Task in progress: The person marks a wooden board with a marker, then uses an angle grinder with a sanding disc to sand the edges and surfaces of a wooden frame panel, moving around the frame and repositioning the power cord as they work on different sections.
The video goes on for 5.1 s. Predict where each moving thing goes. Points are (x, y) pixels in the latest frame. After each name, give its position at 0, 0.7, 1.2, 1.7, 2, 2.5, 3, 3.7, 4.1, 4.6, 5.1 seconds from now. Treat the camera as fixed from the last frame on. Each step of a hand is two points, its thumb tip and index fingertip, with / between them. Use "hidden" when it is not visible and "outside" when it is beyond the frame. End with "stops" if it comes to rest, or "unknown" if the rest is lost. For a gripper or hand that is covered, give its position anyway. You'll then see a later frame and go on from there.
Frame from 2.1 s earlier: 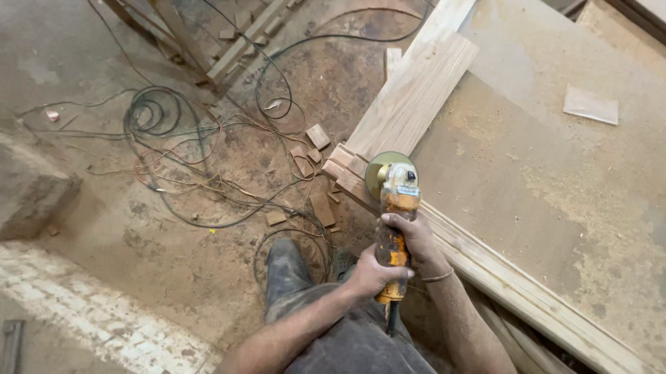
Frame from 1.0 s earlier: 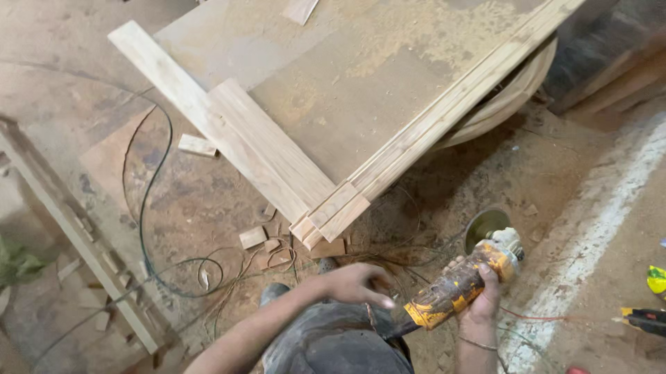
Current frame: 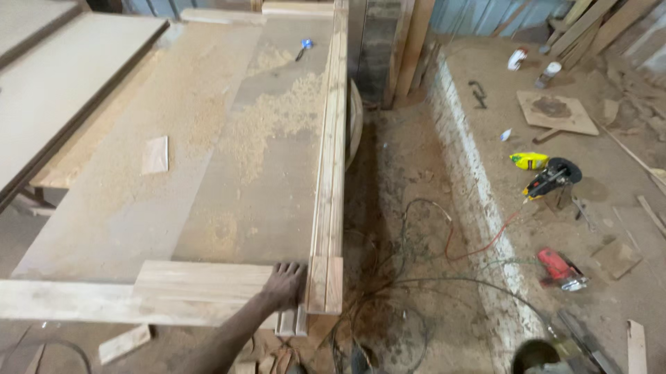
orange angle grinder with sanding disc: (541, 360) (398, 319) (374, 371) (367, 360) (365, 329) (363, 337) (366, 328) (375, 350) (362, 357) (360, 348) (362, 330)
left hand: (299, 306)/(304, 260) outside/(393, 346) outside outside outside/(353, 357) outside/(346, 360) outside/(355, 355) outside outside outside/(346, 366) outside/(345, 352)
right hand: (514, 335)/(503, 327) (403, 325)/(388, 316) (364, 357)/(361, 353) (353, 347)/(349, 343) (350, 316)/(347, 314) (350, 321)/(347, 318) (356, 319)/(352, 315) (367, 339)/(363, 337) (353, 350)/(356, 332) (348, 338)/(352, 322) (354, 327)/(360, 309)

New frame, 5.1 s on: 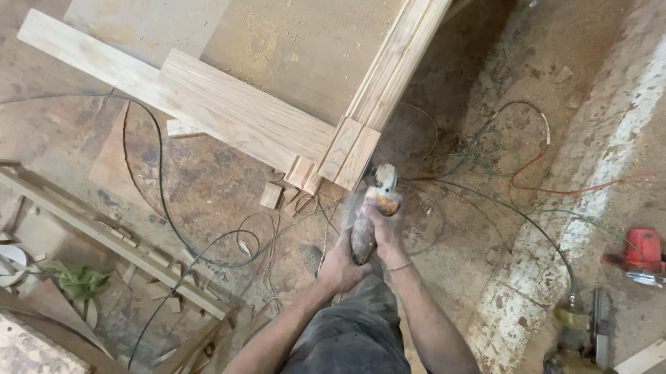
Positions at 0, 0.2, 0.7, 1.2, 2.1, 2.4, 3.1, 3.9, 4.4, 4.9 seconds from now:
orange angle grinder with sanding disc: (373, 213) (356, 247) (376, 209) (371, 248) (418, 176) (415, 153) (435, 126) (523, 160) (470, 157) (403, 174)
left hand: (366, 267)/(348, 223) (353, 300)/(339, 259) (379, 257)/(357, 223) (370, 298)/(353, 258) (475, 205)/(449, 191) (472, 179)/(447, 167) (478, 170)/(462, 159) (483, 237)/(469, 192) (478, 219)/(447, 194) (449, 202)/(419, 187)
right hand: (365, 208)/(381, 193) (348, 241)/(367, 225) (366, 196)/(367, 190) (359, 234)/(361, 228) (408, 184)/(404, 177) (401, 162)/(397, 156) (422, 126)/(419, 123) (527, 151)/(521, 133) (456, 177)/(455, 159) (412, 204)/(403, 187)

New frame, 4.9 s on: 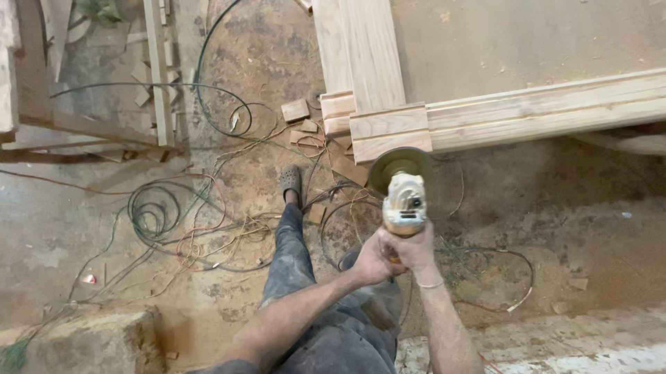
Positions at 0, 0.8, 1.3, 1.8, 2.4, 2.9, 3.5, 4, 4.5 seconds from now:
orange angle grinder with sanding disc: (403, 208) (373, 212) (369, 222) (367, 212) (384, 198) (395, 204) (423, 226) (385, 226) (361, 211)
left hand: (406, 266)/(401, 230) (391, 268)/(393, 245) (393, 288)/(394, 267) (381, 272)/(387, 251) (401, 245)/(396, 209) (401, 264)/(409, 233) (432, 293)/(433, 259) (405, 296)/(407, 266) (382, 246)/(388, 226)
right hand: (381, 234)/(391, 216) (361, 233)/(372, 215) (356, 244)/(369, 225) (351, 238)/(370, 217) (369, 225)/(377, 206) (375, 233)/(388, 212) (404, 230)/(410, 220) (369, 246)/(379, 229) (350, 240)/(365, 216)

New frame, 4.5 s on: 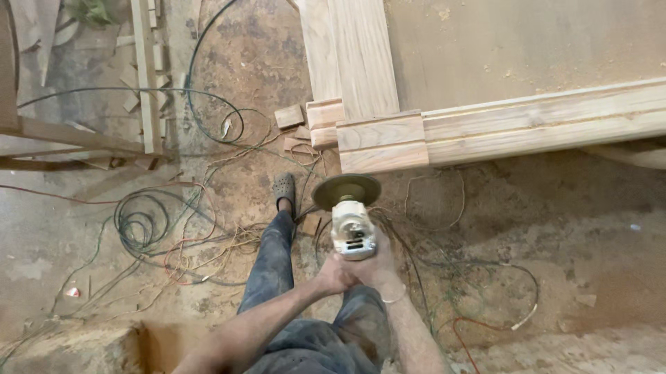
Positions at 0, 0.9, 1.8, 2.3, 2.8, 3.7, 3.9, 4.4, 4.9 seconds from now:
orange angle grinder with sanding disc: (353, 226) (427, 233) (384, 247) (388, 229) (438, 243) (414, 270) (418, 260) (398, 252) (383, 236)
left hand: (375, 265)/(382, 243) (426, 310)/(434, 274) (406, 333)/(408, 301) (382, 290)/(383, 249) (468, 322)/(468, 292) (412, 347)/(419, 293) (435, 349)/(441, 320) (419, 340)/(426, 308) (373, 287)/(379, 247)
right hand: (340, 258)/(357, 231) (403, 254)/(411, 237) (360, 256)/(372, 235) (360, 258)/(368, 241) (418, 240)/(419, 228) (393, 290)/(403, 267) (397, 269)/(403, 250) (376, 262)/(384, 242) (355, 254)/(360, 234)

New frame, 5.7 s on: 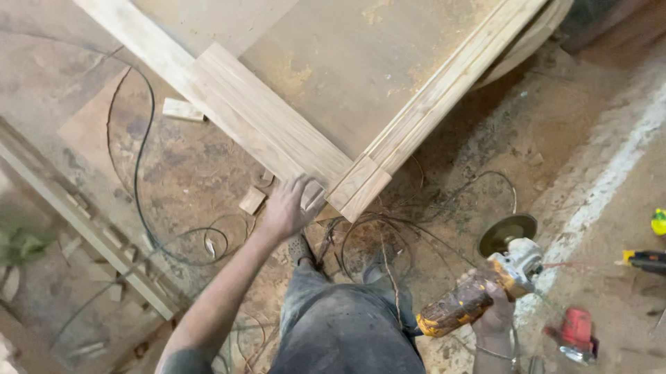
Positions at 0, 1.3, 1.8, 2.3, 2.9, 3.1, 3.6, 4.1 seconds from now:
orange angle grinder with sanding disc: (487, 286) (504, 231) (494, 235) (412, 232) (465, 186) (430, 225) (449, 190) (442, 248)
twisted orange power cord: (391, 275) (424, 331) (407, 349) (403, 369) (398, 361) (394, 364) (397, 367) (382, 357)
left hand: (317, 204)/(310, 176) (427, 359)/(440, 339) (379, 341)/(392, 339) (374, 352)/(390, 351) (374, 345)/(390, 345) (371, 348)/(385, 350) (382, 350)/(396, 349) (368, 342)/(381, 344)
right hand: (491, 287)/(485, 267) (515, 226)/(508, 212) (474, 243)/(483, 229) (372, 244)/(397, 245) (428, 183)/(445, 189) (394, 229)/(420, 237) (405, 191)/(429, 201) (410, 248)/(429, 245)

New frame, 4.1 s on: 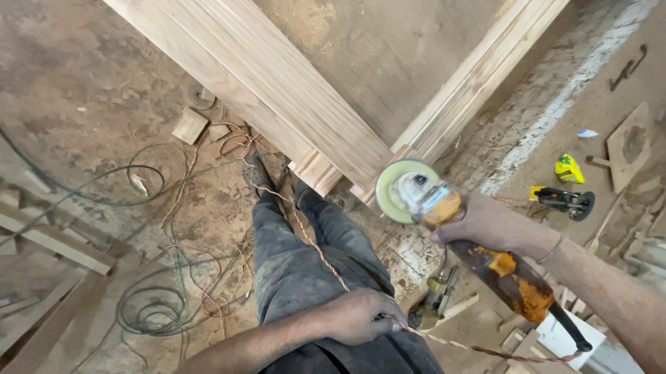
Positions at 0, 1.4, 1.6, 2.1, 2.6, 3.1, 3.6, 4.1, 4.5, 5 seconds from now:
orange angle grinder with sanding disc: (468, 237) (488, 220) (494, 225) (494, 231) (485, 257) (363, 373) outside (281, 318) (256, 226) (272, 215)
twisted orange power cord: (385, 317) (389, 291) (385, 290) (367, 249) (336, 234) (261, 306) stops
wooden frame with moulded rail: (453, 109) (453, 109) (453, 109) (453, 109) (453, 109) (444, 115) (420, 121) (403, 118) stops
left hand: (396, 328)/(403, 325) (403, 305)/(404, 299) (394, 305)/(396, 298) (384, 265)/(383, 259) (354, 247)/(348, 239) (288, 154)/(341, 102) (276, 150)/(318, 116) (210, 317)/(243, 289) (186, 218)/(223, 192) (201, 206)/(239, 181)
right hand: (438, 236)/(448, 227) (468, 228)/(461, 209) (478, 228)/(470, 206) (493, 225)/(485, 208) (491, 251)/(507, 229) outside/(383, 365) outside (282, 332)/(284, 315) (265, 228)/(272, 228) (274, 211)/(282, 211)

